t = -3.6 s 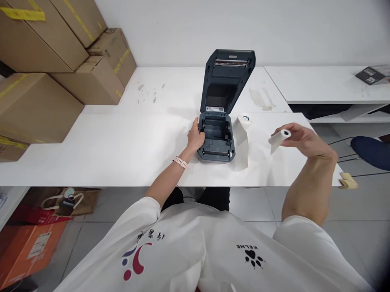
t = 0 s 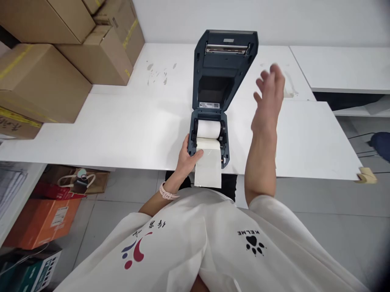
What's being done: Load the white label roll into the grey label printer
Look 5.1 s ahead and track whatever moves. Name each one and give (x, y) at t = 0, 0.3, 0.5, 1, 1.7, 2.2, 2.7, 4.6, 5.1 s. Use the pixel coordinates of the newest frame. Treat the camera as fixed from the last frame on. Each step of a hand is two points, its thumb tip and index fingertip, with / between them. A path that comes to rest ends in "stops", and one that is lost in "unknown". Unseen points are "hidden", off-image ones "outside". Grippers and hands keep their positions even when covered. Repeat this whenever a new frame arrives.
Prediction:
grey label printer: (210, 122) (210, 120) (213, 131) (211, 135) (211, 136) (211, 136) (210, 136) hidden (209, 121)
large white label roll: (208, 129) (208, 129) hidden hidden hidden hidden hidden (257, 103) (248, 102)
right hand: (272, 75)/(271, 63) (306, 23)/(248, 34) (247, 127)/(228, 133) (219, 152)/(226, 134) (219, 151)/(227, 134) (214, 146)/(233, 121) (226, 152)/(233, 132) (247, 121)/(242, 91) (253, 109)/(254, 95)

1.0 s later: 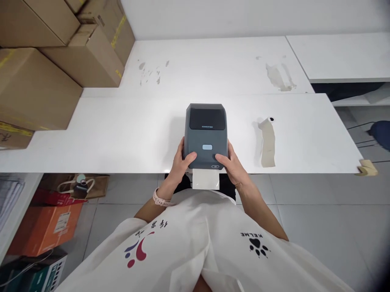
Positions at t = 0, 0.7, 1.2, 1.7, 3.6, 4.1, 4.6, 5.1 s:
grey label printer: (207, 136) (206, 137) (206, 137) (206, 138) hidden (205, 121) stops
large white label roll: hidden hidden hidden hidden (251, 102) (243, 99) (241, 102) (241, 102)
small white label roll: (268, 122) (268, 122) (268, 122) (268, 122) (268, 122) (268, 122) (260, 124) (200, 137)
left hand: (196, 150)/(188, 135) (194, 168)/(190, 172) (201, 176)/(186, 188) (185, 155)/(183, 139) unknown
right hand: (215, 154)/(222, 134) (215, 152)/(223, 134) (209, 147)/(229, 121) (222, 153)/(229, 132) (243, 120)/(236, 89) (249, 106)/(249, 91) (258, 129)/(253, 123) (200, 139)/(194, 132)

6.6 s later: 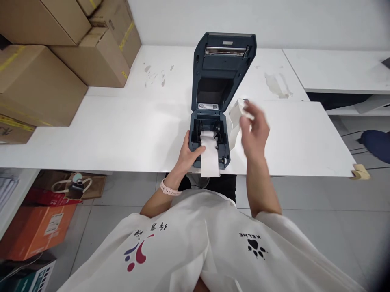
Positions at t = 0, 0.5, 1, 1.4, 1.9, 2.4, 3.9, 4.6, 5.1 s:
grey label printer: (209, 122) (210, 129) (211, 136) (211, 137) (212, 135) (214, 132) (209, 122) stops
large white label roll: (243, 106) (243, 106) (243, 106) (243, 106) (243, 106) (243, 106) (243, 106) (244, 102) (217, 118)
small white label roll: (207, 135) (207, 135) hidden hidden hidden hidden (269, 125) (257, 126) (257, 126)
left hand: (204, 145)/(190, 128) (179, 143)/(184, 137) (205, 148)/(196, 132) (195, 166)/(197, 176) (198, 167)/(196, 182) (184, 146)/(189, 128) (198, 135)/(191, 114) stops
right hand: (241, 115)/(242, 99) (278, 77)/(233, 95) (221, 150)/(217, 140) (222, 149)/(217, 143) (215, 153)/(210, 149) (237, 151)/(247, 125) (262, 133)/(267, 124) (239, 111)/(242, 99) (217, 128)/(213, 115)

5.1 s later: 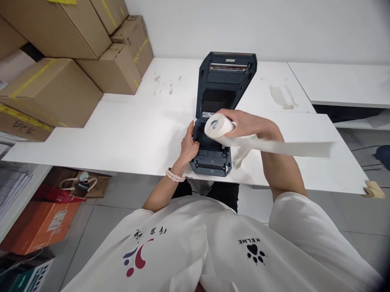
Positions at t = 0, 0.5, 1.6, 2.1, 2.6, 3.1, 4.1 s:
grey label printer: (214, 128) (211, 129) (212, 129) (214, 144) stops
large white label roll: (218, 127) (208, 136) (211, 137) hidden hidden hidden hidden
left hand: (198, 144)/(193, 121) (199, 142)/(193, 121) (206, 160)/(194, 141) (187, 147)/(188, 139) (200, 156)/(194, 144) (193, 171)/(190, 170) (192, 161)/(190, 146)
right hand: (219, 136)/(216, 123) (207, 147)/(202, 134) (285, 50)/(273, 36) (231, 149)/(229, 134) (221, 160)/(229, 143) (223, 159)/(230, 144) (224, 154)/(234, 137)

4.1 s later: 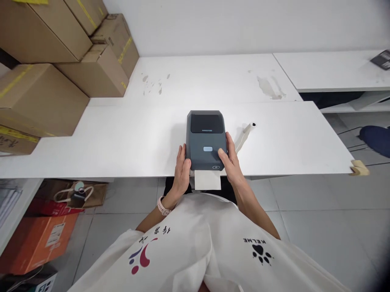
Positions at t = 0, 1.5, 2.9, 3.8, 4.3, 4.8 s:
grey label printer: (206, 140) (205, 121) (205, 125) stops
large white label roll: hidden (203, 133) (234, 111) stops
small white label roll: (250, 127) (250, 127) (262, 117) (203, 137) stops
left hand: (187, 158)/(184, 143) (194, 138)/(185, 119) (193, 139)/(185, 121) (197, 138)/(187, 121) (200, 138)/(187, 120) (201, 155)/(185, 138)
right hand: (218, 148)/(227, 130) (202, 144)/(193, 127) (262, 124)/(244, 118) (202, 180)/(198, 154) (205, 171)/(199, 158) (246, 121)/(245, 90)

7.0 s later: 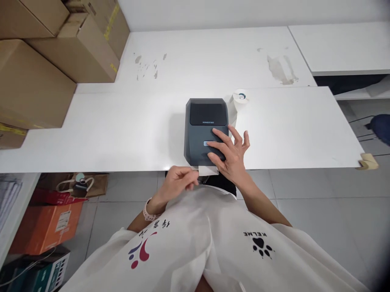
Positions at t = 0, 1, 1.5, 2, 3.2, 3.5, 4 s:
grey label printer: (207, 132) (206, 117) stops
large white label roll: (240, 99) (240, 99) (240, 99) (240, 99) (222, 101) (203, 125) (206, 126)
small white label roll: (204, 130) (204, 130) (203, 134) (260, 129) (250, 123) (247, 121) (247, 121)
left hand: (199, 171)/(197, 185) (196, 131)/(189, 115) (191, 130)/(187, 114) stops
right hand: (210, 152)/(207, 145) (240, 39)/outside (205, 135)/(195, 131) (257, 135)/(257, 127) (210, 123)/(209, 105) (199, 138)/(197, 122) (205, 161)/(199, 149)

